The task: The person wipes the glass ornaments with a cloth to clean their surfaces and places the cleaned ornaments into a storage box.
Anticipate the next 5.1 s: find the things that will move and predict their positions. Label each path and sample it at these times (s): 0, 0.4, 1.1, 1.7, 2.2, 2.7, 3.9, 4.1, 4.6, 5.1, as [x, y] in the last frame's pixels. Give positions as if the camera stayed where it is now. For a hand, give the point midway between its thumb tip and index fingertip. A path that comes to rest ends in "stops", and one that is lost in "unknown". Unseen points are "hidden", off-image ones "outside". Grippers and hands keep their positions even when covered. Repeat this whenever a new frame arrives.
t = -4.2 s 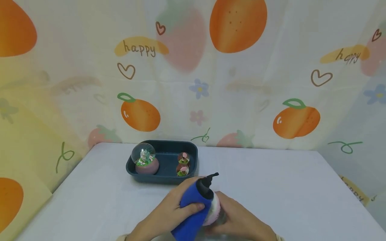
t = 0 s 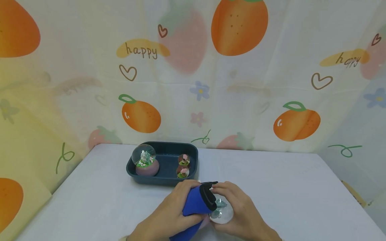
blue cloth with black trim: [194, 208] [187, 207] [186, 209] [183, 204] [182, 205] [182, 206] [181, 203] [182, 204] [190, 204] [185, 189]
glass snow globe with pink base: [216, 210] [211, 214] [211, 214] [211, 214] [212, 215] [213, 216] [218, 200] [219, 196] [225, 181] [222, 185]
left hand: [200, 198] [195, 190] [197, 192] [193, 187] [193, 187] [191, 191] [180, 185] [182, 184] [184, 183] [181, 174]
right hand: [208, 205] [205, 210] [206, 209] [208, 211] [208, 212] [211, 214] [216, 198] [217, 194] [223, 180] [220, 182]

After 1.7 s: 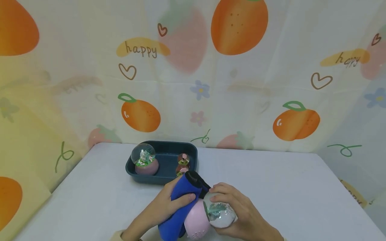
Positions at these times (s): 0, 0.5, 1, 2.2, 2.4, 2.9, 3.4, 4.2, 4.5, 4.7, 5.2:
blue cloth with black trim: [182, 204] [181, 204] [181, 205] [181, 202] [182, 203] [190, 203] [184, 189] [190, 196] [185, 197] [188, 199] [187, 199]
glass snow globe with pink base: [210, 214] [211, 215] [212, 215] [217, 200] [218, 196] [225, 181] [222, 184] [215, 191] stops
left hand: [192, 186] [192, 186] [191, 190] [179, 184] [182, 183] [184, 183] [181, 173] [190, 183] [185, 180] [188, 181] [186, 183]
right hand: [207, 210] [208, 212] [211, 213] [215, 197] [217, 194] [223, 179] [220, 181] [212, 196] [212, 195] [210, 196] [209, 198]

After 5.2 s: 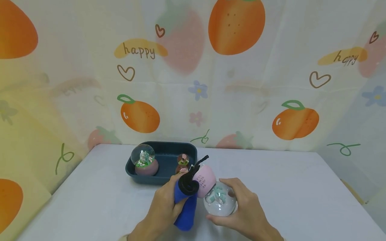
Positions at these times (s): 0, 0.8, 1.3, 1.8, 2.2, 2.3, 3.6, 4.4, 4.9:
blue cloth with black trim: [186, 199] [184, 198] [195, 219] [198, 224] [198, 224] [198, 224] [198, 223] [198, 223] [197, 228]
glass snow globe with pink base: [213, 191] [217, 185] [222, 176] [200, 159] [181, 155] [180, 155] [168, 161] stops
left hand: [185, 184] [185, 183] [200, 213] [201, 226] [199, 228] [199, 228] [199, 224] [200, 226] [209, 239]
right hand: [209, 197] [216, 189] [221, 178] [200, 161] [179, 156] [177, 156] [161, 158] [184, 166] [200, 164]

